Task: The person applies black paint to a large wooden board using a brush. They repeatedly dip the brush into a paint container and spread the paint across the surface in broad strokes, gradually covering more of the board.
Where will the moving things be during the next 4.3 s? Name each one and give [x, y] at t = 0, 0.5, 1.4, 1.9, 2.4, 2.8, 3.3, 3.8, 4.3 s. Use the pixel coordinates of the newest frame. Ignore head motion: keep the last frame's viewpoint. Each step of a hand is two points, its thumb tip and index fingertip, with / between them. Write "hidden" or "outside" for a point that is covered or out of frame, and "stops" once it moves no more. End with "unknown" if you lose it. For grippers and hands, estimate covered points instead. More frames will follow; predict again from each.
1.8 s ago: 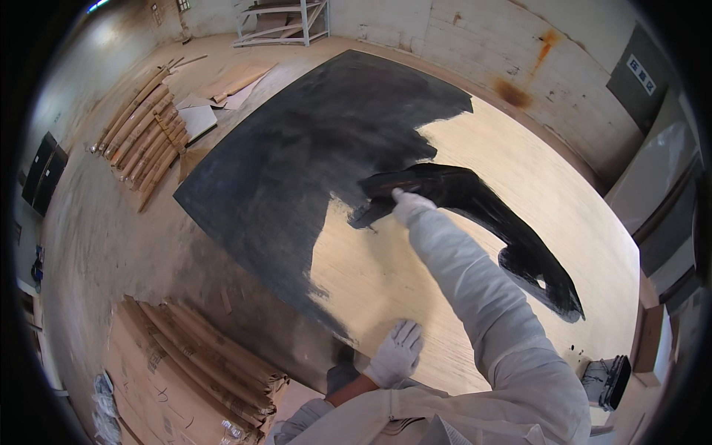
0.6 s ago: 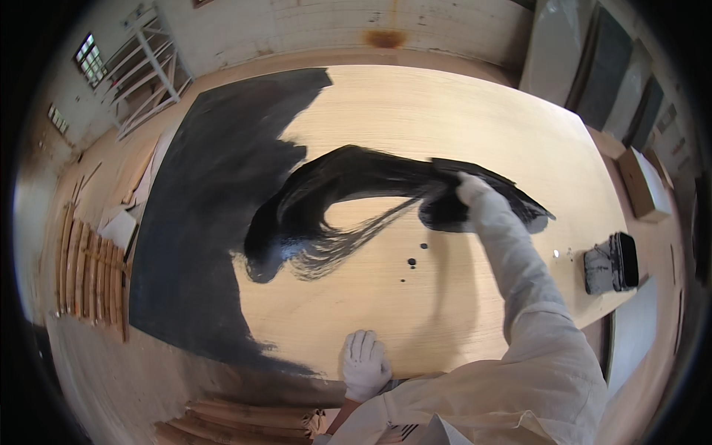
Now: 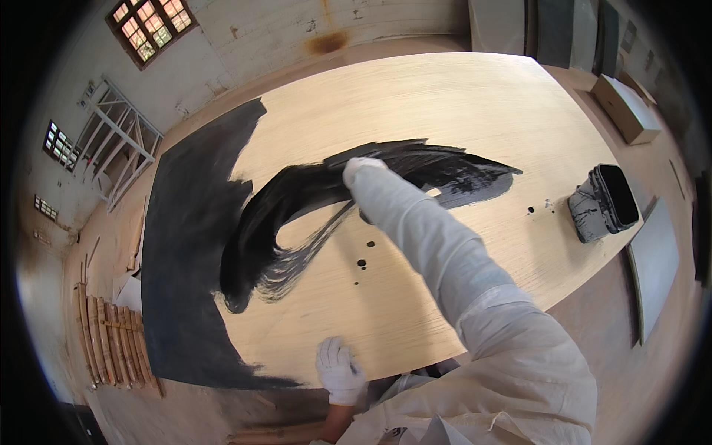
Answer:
wide black paint brush: [346, 161] [494, 150] [490, 174] [478, 139] [409, 155] [330, 151] [281, 193] [269, 186] [323, 214]
left hand: [352, 359]/[348, 349] [350, 360]/[346, 350] [339, 369]/[334, 360] [343, 360]/[339, 350] [358, 363]/[349, 352] [377, 358]/[366, 345] [369, 361]/[363, 357] stops
right hand: [360, 182]/[360, 179] [486, 165]/[479, 157] [510, 186]/[500, 173] [495, 154]/[488, 140] [425, 163]/[420, 146] [334, 149]/[347, 151] [289, 196]/[288, 189] [281, 188]/[277, 181] [347, 222]/[339, 212]

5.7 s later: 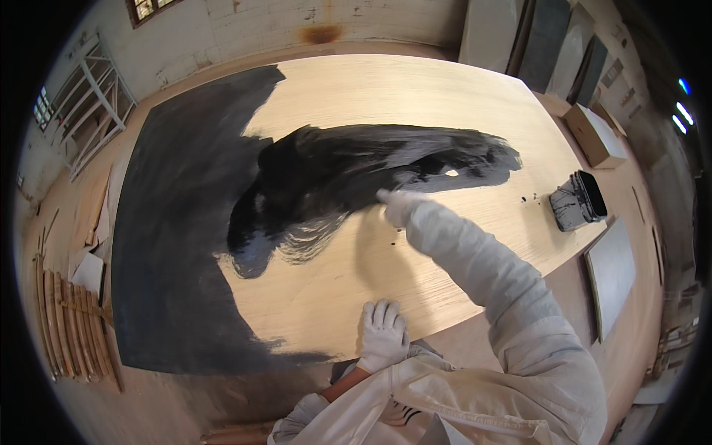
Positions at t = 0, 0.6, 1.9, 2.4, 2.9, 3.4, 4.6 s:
wide black paint brush: [367, 192] [435, 186] [397, 215] [518, 192] [522, 182] [513, 149] [502, 147]
left hand: [411, 331]/[407, 320] [407, 331]/[407, 320] [401, 331]/[402, 323] [396, 329]/[396, 323] [388, 331]/[387, 326] [392, 328]/[387, 326] [396, 327]/[393, 321]
right hand: [407, 200]/[399, 187] [445, 196]/[445, 196] [424, 225]/[417, 216] [535, 208]/[530, 196] [545, 194]/[533, 183] [527, 161]/[517, 151] [507, 151]/[498, 139]

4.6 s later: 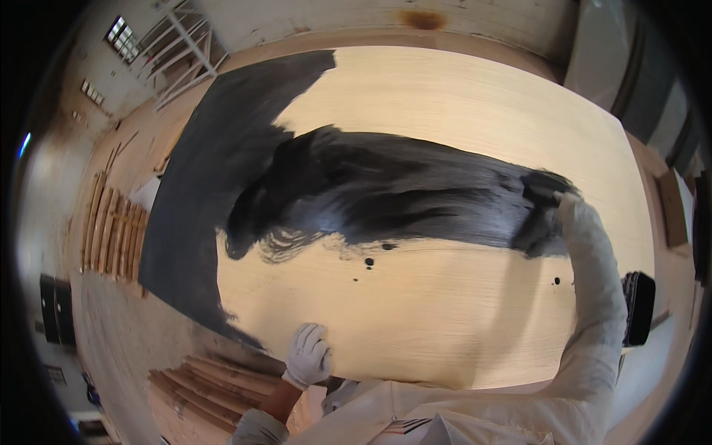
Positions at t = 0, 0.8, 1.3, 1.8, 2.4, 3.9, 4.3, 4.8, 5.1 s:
wide black paint brush: [546, 192] [309, 160] [236, 263] [246, 245] [231, 250] [240, 285] [260, 290] [248, 263] [247, 258]
left hand: [328, 351]/[326, 345] [348, 357]/[345, 342] [340, 354]/[336, 344] [342, 354]/[338, 340] [346, 351]/[343, 336] stops
right hand: [551, 199]/[545, 181] [347, 161]/[326, 154] [260, 239]/[245, 247] [262, 222]/[250, 235] [246, 240]/[237, 239] [257, 271]/[248, 278] [283, 276]/[271, 276] [266, 263]/[254, 260] [266, 255]/[253, 251]

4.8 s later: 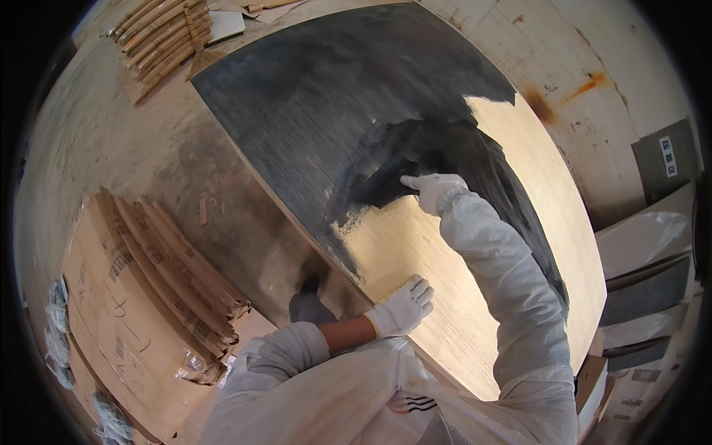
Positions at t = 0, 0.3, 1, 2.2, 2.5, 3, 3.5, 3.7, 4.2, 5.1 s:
wide black paint brush: [392, 182] [387, 175] [348, 198] [377, 251] [398, 244] [460, 273] [535, 332] [521, 305] [577, 396] [562, 377]
left hand: [421, 317]/[423, 304] [422, 318]/[424, 305] [424, 315]/[425, 302] [429, 338]/[432, 326] [435, 342]/[438, 332] [427, 336]/[436, 329] [417, 327]/[429, 322] [420, 327]/[432, 320] [417, 325]/[429, 319] [425, 337]/[434, 321]
right hand: [423, 201]/[395, 184] [422, 194]/[396, 175] [391, 193]/[364, 192] [400, 239]/[391, 238] [445, 245]/[416, 236] [470, 309]/[471, 285] [526, 339]/[529, 336] [511, 320]/[515, 314] [561, 416]/[572, 409] [557, 395]/[558, 387]

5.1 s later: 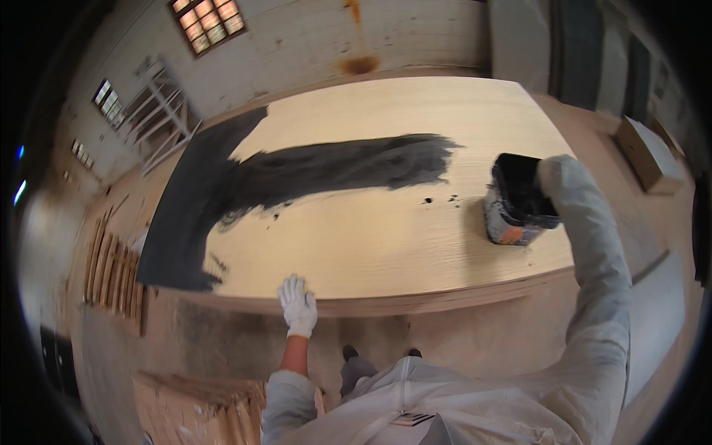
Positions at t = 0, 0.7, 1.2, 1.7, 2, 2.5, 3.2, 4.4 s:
wide black paint brush: [523, 178] [450, 190] [227, 246] [441, 187] [340, 252] [333, 225] [241, 268] [237, 218]
left hand: [310, 293]/[301, 278] [321, 311]/[314, 293] [261, 372]/[259, 364] [282, 398]/[283, 399] [271, 389]/[273, 391] [280, 392]/[283, 392] [285, 395]/[291, 396] [285, 388]/[290, 387]
right hand: [545, 196]/[540, 189] [479, 206]/[475, 189] [233, 249]/[245, 249] [425, 205]/[429, 202] [357, 274]/[360, 262] [341, 244]/[343, 231] [253, 278]/[257, 265] [245, 223]/[248, 213]

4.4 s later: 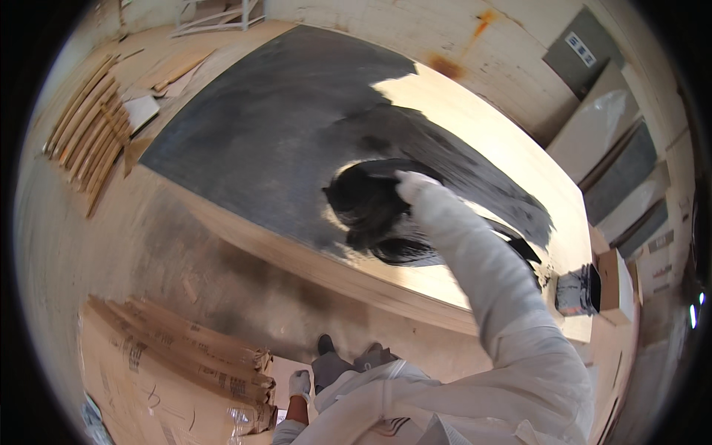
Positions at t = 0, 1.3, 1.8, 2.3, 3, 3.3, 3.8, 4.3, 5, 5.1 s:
wide black paint brush: [385, 171] [538, 256] [522, 252] [523, 298] [486, 286] [521, 244] [489, 237] [481, 214] [395, 189] [368, 184]
left hand: [304, 371]/[306, 370] [333, 363]/[335, 364] [332, 367]/[335, 366] [319, 356]/[322, 357] [308, 368]/[310, 367] [307, 372]/[308, 372] [321, 374]/[321, 373] [324, 385]/[321, 384] [345, 415]/[344, 414] [347, 415]/[346, 415]
right hand: [403, 187]/[398, 174] [537, 268]/[536, 270] [532, 273]/[532, 267] [533, 312]/[532, 305] [506, 305]/[504, 293] [526, 260]/[524, 253] [504, 262]/[499, 258] [496, 232]/[488, 219] [432, 180]/[410, 175] [405, 172]/[380, 171]

